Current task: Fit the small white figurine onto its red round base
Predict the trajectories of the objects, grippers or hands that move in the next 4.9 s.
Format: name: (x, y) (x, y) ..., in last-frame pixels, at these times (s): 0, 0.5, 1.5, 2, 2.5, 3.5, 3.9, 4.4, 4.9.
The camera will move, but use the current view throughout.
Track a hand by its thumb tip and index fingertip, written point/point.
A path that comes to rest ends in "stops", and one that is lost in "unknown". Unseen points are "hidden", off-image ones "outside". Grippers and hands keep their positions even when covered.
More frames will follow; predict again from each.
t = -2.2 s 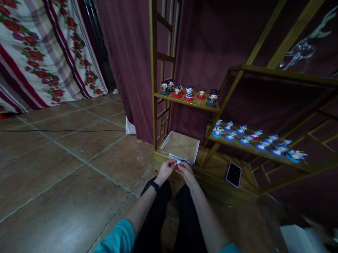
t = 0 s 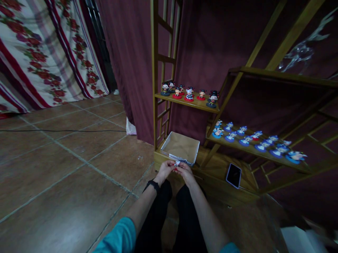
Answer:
left hand: (177, 168)/(177, 166) (177, 167)/(177, 164) (177, 170)/(178, 164) (176, 171)/(179, 165) (176, 170)/(178, 166) (175, 169)/(178, 164) (176, 169)/(177, 164) (176, 168)/(176, 164) (181, 176)/(178, 170)
right hand: (177, 167)/(177, 165) (178, 166)/(178, 163) (178, 168)/(177, 164) (178, 169)/(178, 163) (177, 169)/(178, 162) (178, 168)/(178, 163) (175, 168)/(176, 164) (177, 168)/(176, 164) (182, 174)/(179, 169)

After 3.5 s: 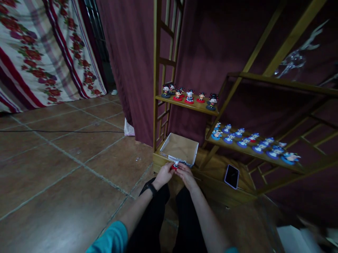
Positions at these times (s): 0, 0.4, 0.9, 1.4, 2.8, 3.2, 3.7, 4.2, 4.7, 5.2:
small white figurine with red round base: (175, 166) (175, 164) (175, 165) (178, 171) (178, 151) (182, 154) (186, 160) (180, 167) stops
left hand: (175, 171)/(178, 166) (177, 170)/(177, 166) (176, 169)/(176, 165) (182, 178)/(178, 171) (175, 158)/(178, 149) (174, 162)/(180, 153) (180, 167)/(186, 160) (183, 174)/(181, 166) (181, 175)/(182, 172) (181, 177)/(179, 172)
right hand: (178, 170)/(178, 164) (175, 170)/(175, 165) (177, 170)/(176, 166) (183, 175)/(179, 170) (179, 154)/(177, 149) (180, 156)/(180, 152) (184, 163)/(184, 158) (183, 170)/(183, 166) (182, 168)/(181, 165) (180, 170)/(179, 167)

